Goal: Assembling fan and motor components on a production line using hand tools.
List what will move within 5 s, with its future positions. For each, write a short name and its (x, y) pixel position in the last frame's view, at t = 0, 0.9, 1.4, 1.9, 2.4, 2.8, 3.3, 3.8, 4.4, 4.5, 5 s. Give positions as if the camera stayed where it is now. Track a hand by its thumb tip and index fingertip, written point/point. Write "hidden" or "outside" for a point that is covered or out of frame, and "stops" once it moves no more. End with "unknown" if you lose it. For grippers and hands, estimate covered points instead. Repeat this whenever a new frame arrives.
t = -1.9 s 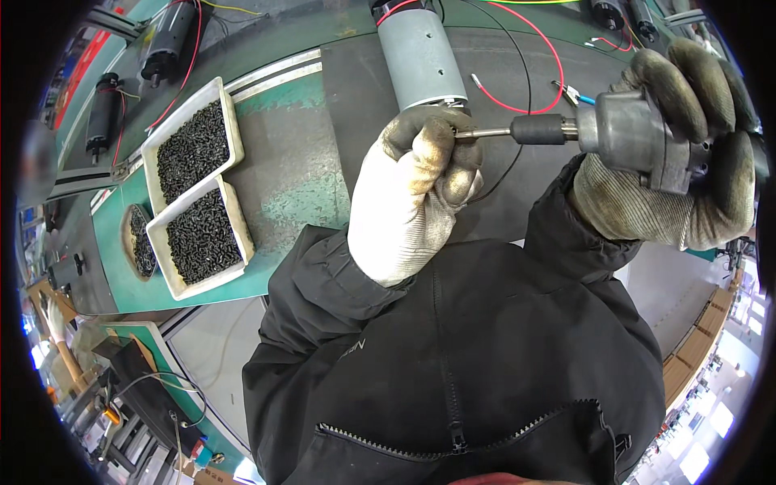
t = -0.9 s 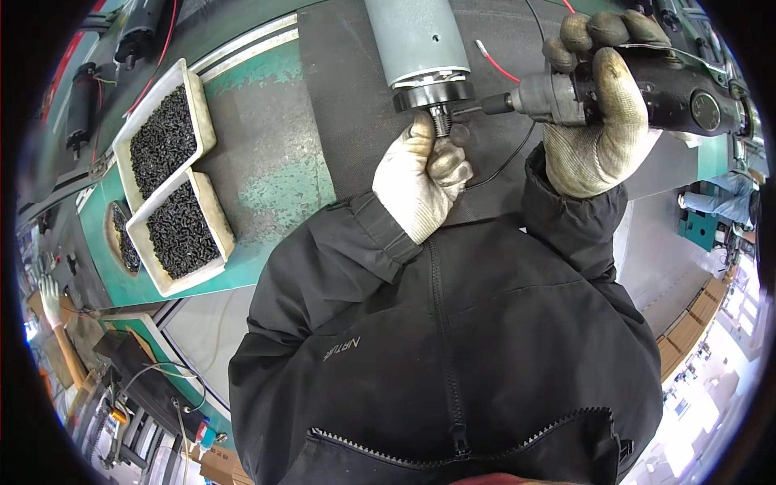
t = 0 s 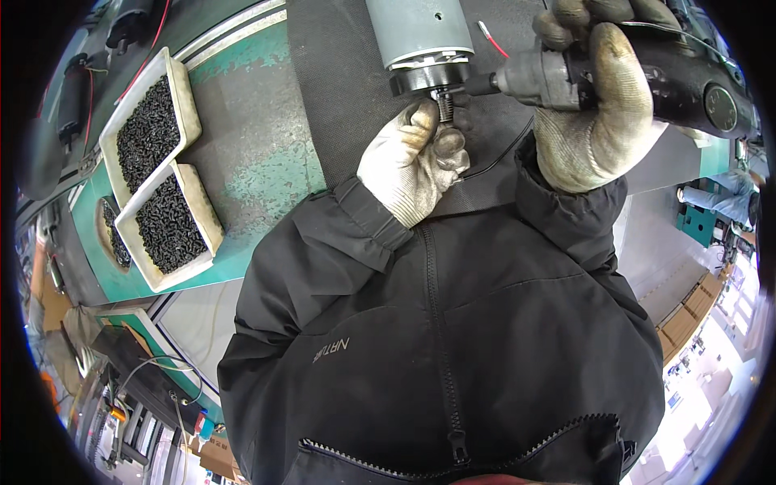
pneumatic screwdriver: (621, 80) (629, 58) (633, 87) (633, 102) (627, 101) (676, 159) (671, 175) (628, 87) (618, 91) (621, 80) (710, 90)
left hand: (423, 106)/(436, 106) (451, 103)/(461, 108) (447, 108)/(455, 111) (156, 213)/(147, 206) (145, 226)/(138, 216) (243, 239)/(239, 192) (437, 149)/(469, 151) (428, 106)/(447, 111) (453, 106)/(468, 105) (449, 106)/(462, 102) (454, 116)/(433, 108)
right hand: (626, 34)/outside (672, 64)/(663, 31) (651, 64)/(662, 32) (668, 92)/(648, 57) (645, 82)/(646, 52) (735, 172)/(738, 114) unknown

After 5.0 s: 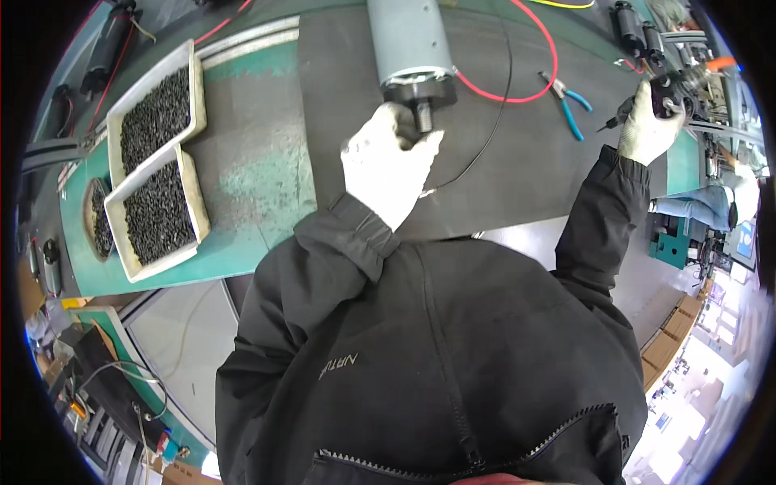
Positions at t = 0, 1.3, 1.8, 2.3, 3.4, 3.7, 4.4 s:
pneumatic screwdriver: (661, 97) hidden hidden (644, 22) stops
blue-handled circlip pliers: (565, 99) (587, 104) (602, 109) (553, 82) (483, 7) (611, 104) (658, 127)
gray cylindrical motor with fan: (410, 42) (410, 42) (410, 42) (410, 42) (414, 38) (509, 33) (504, 109)
left hand: (433, 137)/(415, 131) (92, 219)/(89, 219) (81, 225)/(83, 223) (442, 79)/(431, 37) outside (527, 91)/outside (517, 173)/(525, 80)
right hand: (649, 84)/(668, 97) (581, 108)/(592, 105) (593, 113)/(605, 110) (570, 110)/(543, 27) (477, 23)/(460, 12) (585, 138)/(561, 83) (666, 176)/(656, 99)

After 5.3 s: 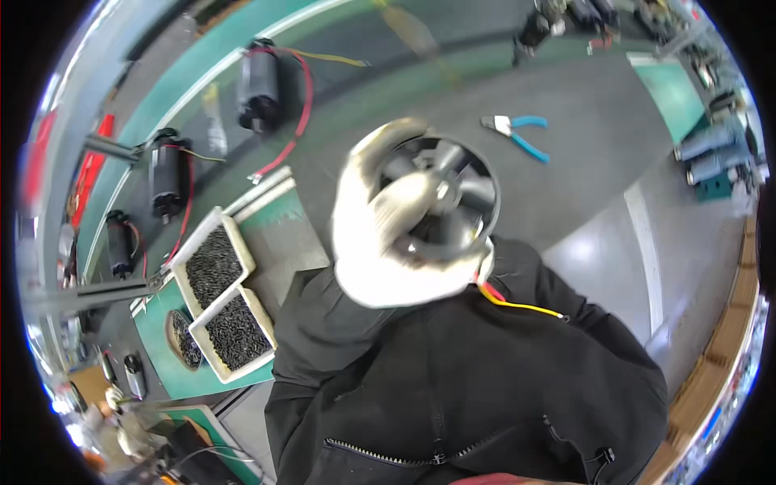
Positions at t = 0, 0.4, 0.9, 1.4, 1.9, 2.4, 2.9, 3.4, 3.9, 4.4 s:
pneumatic screwdriver: (540, 24) (540, 24) (540, 24) (540, 24) (540, 24) (550, 24) (553, 143) (511, 182) (524, 202) (484, 188)
gray cylindrical motor with fan: (439, 198) (406, 21) (397, 11) (397, 11) (397, 11) (397, 11) (397, 11) (397, 11) hidden hidden
gray cylindrical motor with fan: (258, 87) (258, 87) (241, 86) (316, 124) (402, 150) stops
left hand: (476, 230)/(443, 181) (436, 306)/(434, 268) (321, 348)/(327, 332) (278, 389)/(263, 367) (210, 243)/(200, 237) (211, 248)/(207, 243) (331, 224)/(383, 219) (351, 210)/(399, 208) (437, 226)/(442, 222) (407, 233)/(420, 232)
right hand: (457, 236)/(406, 188) (405, 12)/(410, 16) (234, 116)/(252, 88) (337, 147)/(316, 81) (463, 174)/(450, 148) (535, 41)/(530, 23) (673, 143)/(654, 78) (620, 170)/(607, 106) (561, 185)/(564, 121) (524, 163)/(517, 106)

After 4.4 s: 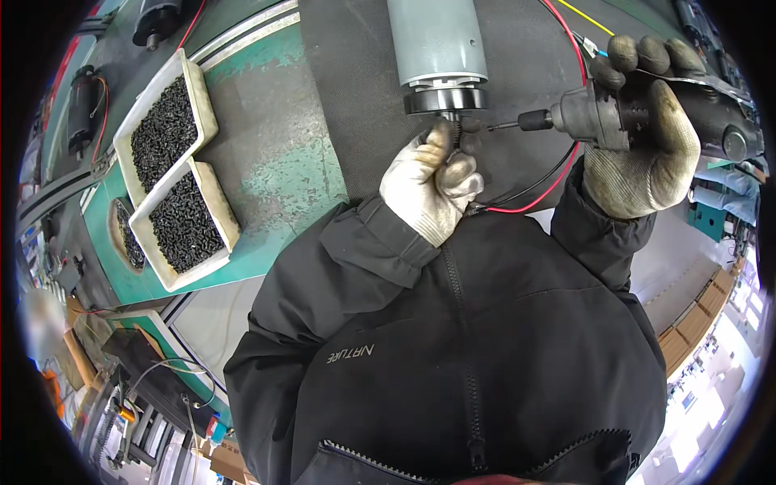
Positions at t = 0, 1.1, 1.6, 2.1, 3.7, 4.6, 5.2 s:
pneumatic screwdriver: (649, 119) (605, 102) (646, 104) (638, 99) hidden (652, 174) (661, 116)
left hand: (436, 121)/(455, 124) (442, 126)/(453, 120) (315, 157)/(305, 160) (172, 205)/(164, 198) (490, 156)/(483, 153) (491, 140)/(493, 174) (492, 138)/(490, 130)
right hand: (671, 113)/(683, 51) (586, 77)/(612, 21) (673, 86)/(668, 64) (663, 80)/(658, 61) unknown

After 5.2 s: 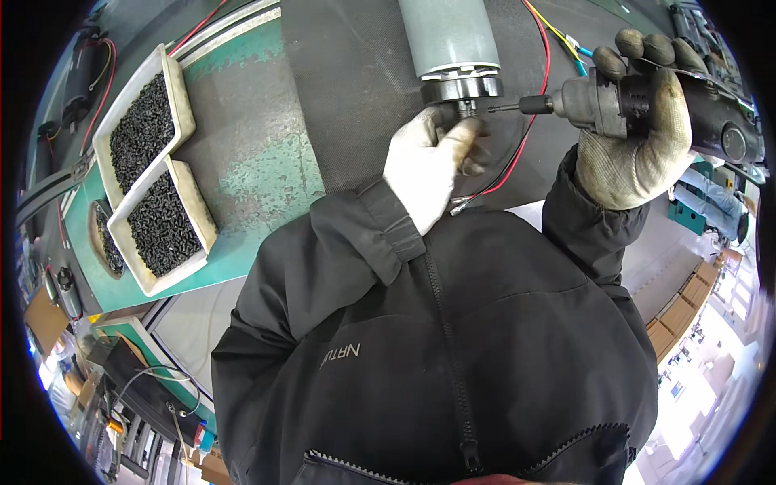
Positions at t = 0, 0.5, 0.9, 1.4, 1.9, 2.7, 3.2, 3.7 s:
pneumatic screwdriver: (649, 109) (618, 123) (602, 109) (708, 119) hidden hidden hidden hidden
blue-handled circlip pliers: (577, 51) (577, 51) (577, 51) (577, 51) (587, 52) (600, 53) (607, 58) (654, 23)
left hand: (476, 133)/(473, 125) (471, 122)/(478, 117) (471, 116)/(478, 113) (440, 117)/(478, 128) (195, 229)/(205, 229) (107, 223)/(104, 226) (89, 245)/(91, 243) (235, 14)/outside
right hand: (674, 90)/(684, 53) (610, 92)/(657, 44) (575, 63)/(606, 22) (728, 114)/(714, 88) (593, 68)/(595, 48) (602, 65)/(608, 55) (605, 64)/(609, 57) (590, 63)/outside

